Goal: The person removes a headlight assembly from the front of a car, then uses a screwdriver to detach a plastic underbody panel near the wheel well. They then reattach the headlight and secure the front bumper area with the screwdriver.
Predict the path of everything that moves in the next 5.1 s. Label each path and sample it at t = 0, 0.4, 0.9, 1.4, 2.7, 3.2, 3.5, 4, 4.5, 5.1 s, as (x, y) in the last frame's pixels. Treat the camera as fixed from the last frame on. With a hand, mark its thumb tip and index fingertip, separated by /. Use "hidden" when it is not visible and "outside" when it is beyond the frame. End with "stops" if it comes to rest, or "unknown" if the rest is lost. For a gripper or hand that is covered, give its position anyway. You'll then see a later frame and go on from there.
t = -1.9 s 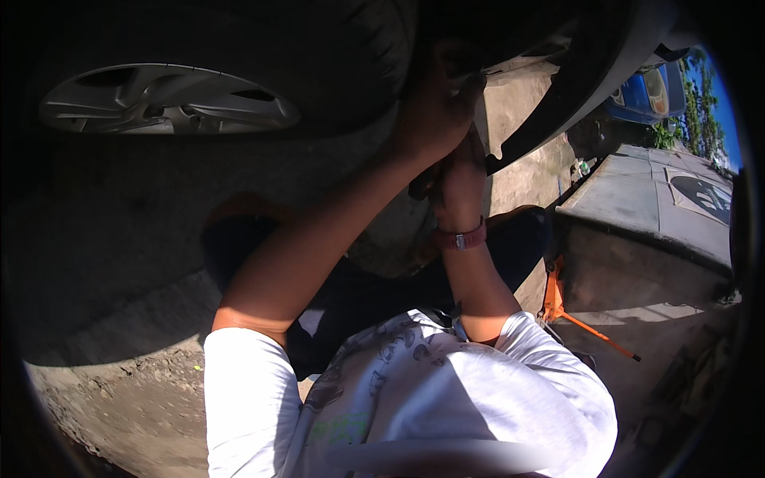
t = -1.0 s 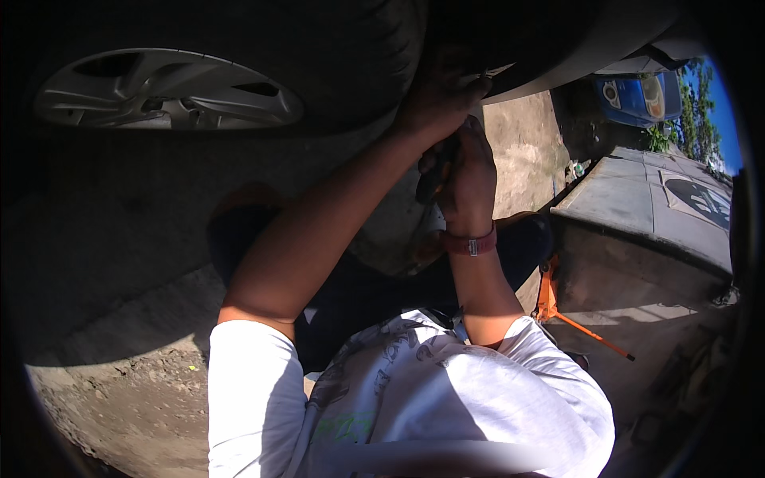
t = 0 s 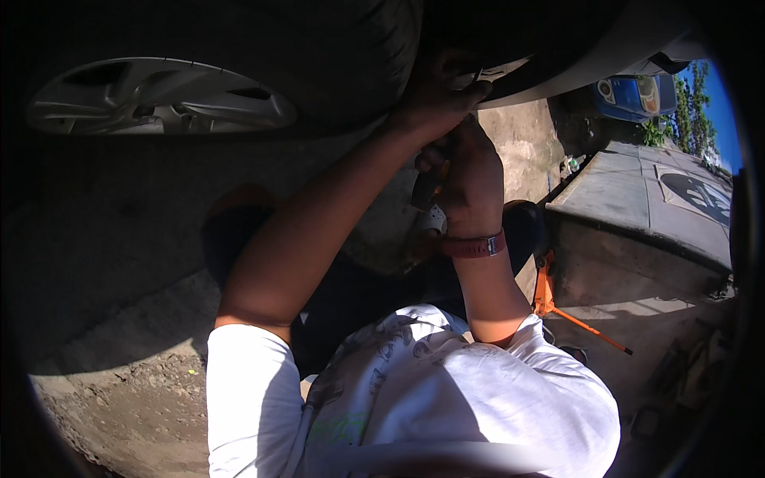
flathead screwdriver with black and yellow handle: (442, 149) (454, 141) (456, 145) (437, 147) (446, 143) (438, 146) (476, 144) (461, 140) (457, 142) (434, 139)
black plastic wheel arch trim: (586, 57) (587, 46) (594, 54) (597, 55) (588, 60) (580, 68) (581, 70) (558, 65) (572, 73) (551, 72)
left hand: (484, 88)/(468, 59) (481, 94)/(464, 60) (484, 102)/(462, 65) (485, 100)/(464, 54) (487, 108)/(463, 56) (483, 118)/(460, 62) (488, 122)/(458, 59) (487, 106)/(458, 57) (487, 109)/(460, 62) (478, 112)/(453, 60)
right hand: (462, 115)/(442, 113) (466, 121)/(450, 121) (468, 114)/(448, 119) (454, 116)/(434, 116) (455, 140)/(461, 117) (449, 142)/(447, 118) (487, 147)/(474, 119) (464, 146)/(466, 116) (460, 151)/(461, 120) (439, 138)/(444, 112)

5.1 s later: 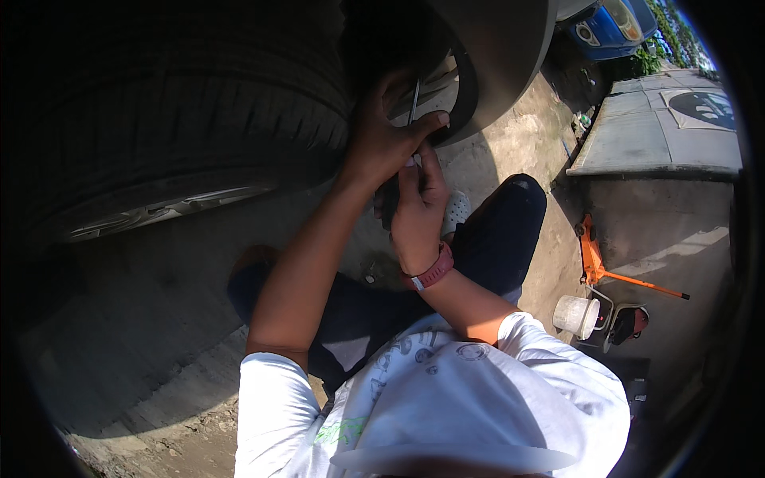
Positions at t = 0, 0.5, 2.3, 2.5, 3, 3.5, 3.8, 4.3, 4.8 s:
flathead screwdriver with black and yellow handle: (405, 161) (450, 148) (451, 145) (431, 156) (450, 138) (469, 165) (459, 179) (465, 175) (482, 187)
black plastic wheel arch trim: (502, 48) (495, 34) (456, 49) (450, 53) (457, 40) (434, 98) (434, 98) (434, 98) (493, 75)
left hand: (439, 121)/(403, 76) (439, 117)/(393, 76) (387, 96)/(392, 73) (383, 88)/(384, 71) (393, 86)/(389, 79) (376, 137)/(382, 140) (351, 207)/(336, 203) (363, 173)/(335, 162) (443, 151)/(420, 126)
right hand: (408, 160)/(408, 132) (451, 153)/(439, 130) (454, 152)/(446, 137) (432, 173)/(426, 154) (448, 147)/(445, 131) (468, 177)/(465, 160) (458, 188)/(456, 171) (459, 186)/(459, 168) (474, 205)/(475, 178)

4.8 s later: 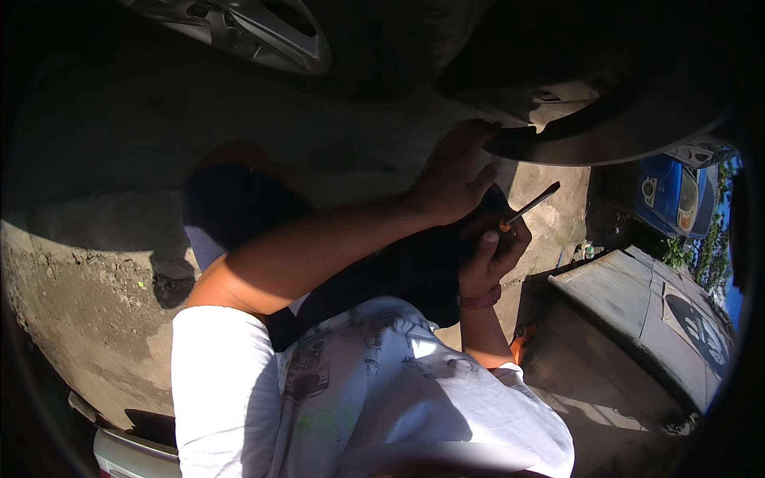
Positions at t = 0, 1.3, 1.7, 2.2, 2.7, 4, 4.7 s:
flathead screwdriver with black and yellow handle: (507, 223) (557, 151) (549, 159) (533, 168) (511, 215) (575, 213) (714, 225)
black plastic wheel arch trim: (616, 131) hidden hidden (677, 119) (655, 107) (648, 154) outside
dark gray car front bumper: (669, 139) (669, 139) (669, 139) (669, 139) (669, 139) (669, 139) (713, 172)
left hand: (497, 165)/(494, 128) (487, 225)/(525, 171) (487, 228)/(528, 188) (502, 139)/(511, 103) (519, 134)/(513, 95) (516, 208)/(523, 122) (484, 186)/(477, 106)
right hand: (489, 233)/(506, 211) (526, 163)/(561, 126) (530, 167)/(549, 136) (514, 173)/(547, 146) (487, 216)/(522, 188) (566, 189)/(567, 181) (705, 193)/(712, 183)

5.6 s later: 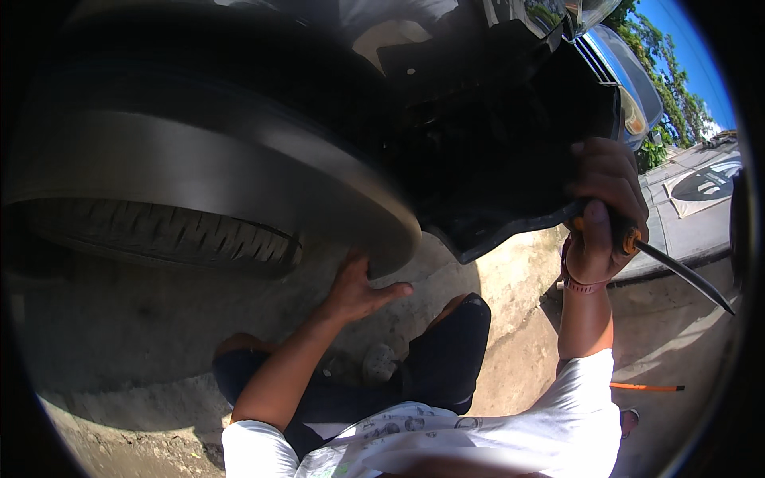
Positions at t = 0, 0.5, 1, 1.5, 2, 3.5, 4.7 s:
flathead screwdriver with black and yellow handle: (631, 241) (641, 242) (641, 251) (637, 251) (631, 240) (459, 291) (456, 354)
black plastic wheel arch trim: (227, 167) (262, 193) (253, 230) (246, 209) (253, 184) (209, 202) (168, 272)
dark gray car front bumper: (514, 155) (515, 176) (505, 207) (521, 178) (525, 166) (412, 65) (412, 65)
left hand: (408, 291)/(385, 243) (392, 294)/(371, 254) (387, 295)/(368, 270) (401, 297)/(381, 249) (402, 297)/(382, 261) (371, 302)/(346, 248) (357, 351)/(321, 326)
right hand: (587, 203)/(576, 184) (592, 208)/(578, 175) (547, 225)/(581, 184) (593, 230)/(574, 188) (588, 207)/(569, 173) (444, 287)/(440, 292) (450, 359)/(453, 358)

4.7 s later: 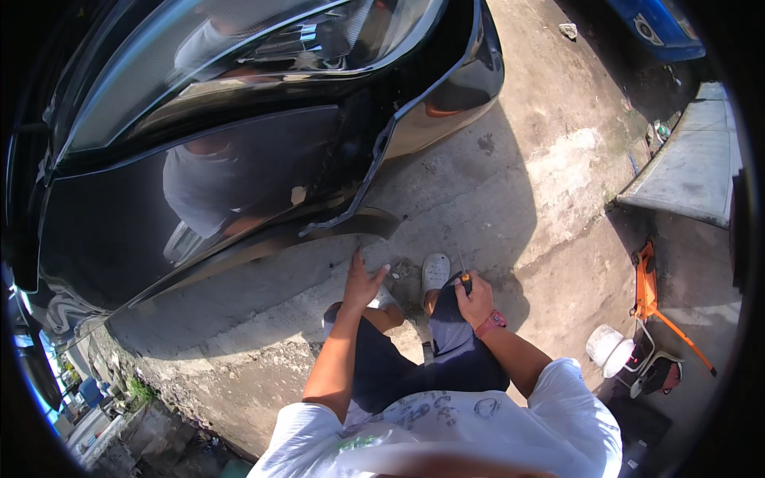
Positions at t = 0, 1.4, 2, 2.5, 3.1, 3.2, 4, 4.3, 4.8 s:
flathead screwdriver with black and yellow handle: (465, 276) (599, 266) (615, 127) (533, 46) (515, 22) (510, 18) (482, 33) (498, 23) (508, 20)
left hand: (390, 271)/(368, 252) (528, 268)/(496, 259) (543, 105)/(522, 113) (547, 74)/(527, 68) (494, 49)/(475, 48) (493, 51)/(474, 51) (448, 44)/(429, 52) (434, 31)/(415, 23) (418, 22)/(400, 2)
right hand: (458, 280)/(464, 279) (593, 267)/(590, 270) (608, 125)/(606, 130) (541, 49)/(534, 47) (526, 24)/(512, 18) (521, 21)/(508, 14) (492, 32)/(480, 30) (509, 25)/(495, 19) (520, 22)/(505, 15)

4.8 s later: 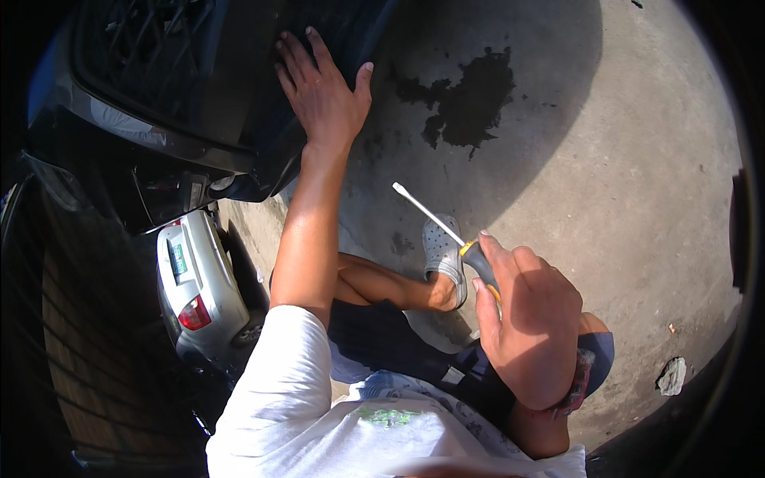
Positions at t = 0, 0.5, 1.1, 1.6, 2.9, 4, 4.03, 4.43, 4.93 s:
flathead screwdriver with black and yellow handle: (467, 249) (457, 254) (457, 240) (485, 209) (534, 181) (513, 169) (512, 169) (516, 166) (523, 173)
left hand: (372, 64)/(310, 30) (372, 50)/(309, 17) (381, 56)/(326, 16) (382, 48)/(340, 3) (209, 75)/(255, 49) (301, 109)/(338, 102) (296, 112)/(335, 100) (290, 156)/(320, 107) (309, 156)/(314, 106)
right hand: (483, 289)/(489, 240) (477, 298)/(480, 247) (475, 282)/(479, 234) (501, 244)/(506, 204) (542, 206)/(548, 182) (526, 195)/(532, 169) (525, 196)/(530, 169) (529, 194)/(535, 167) (537, 199)/(539, 170)

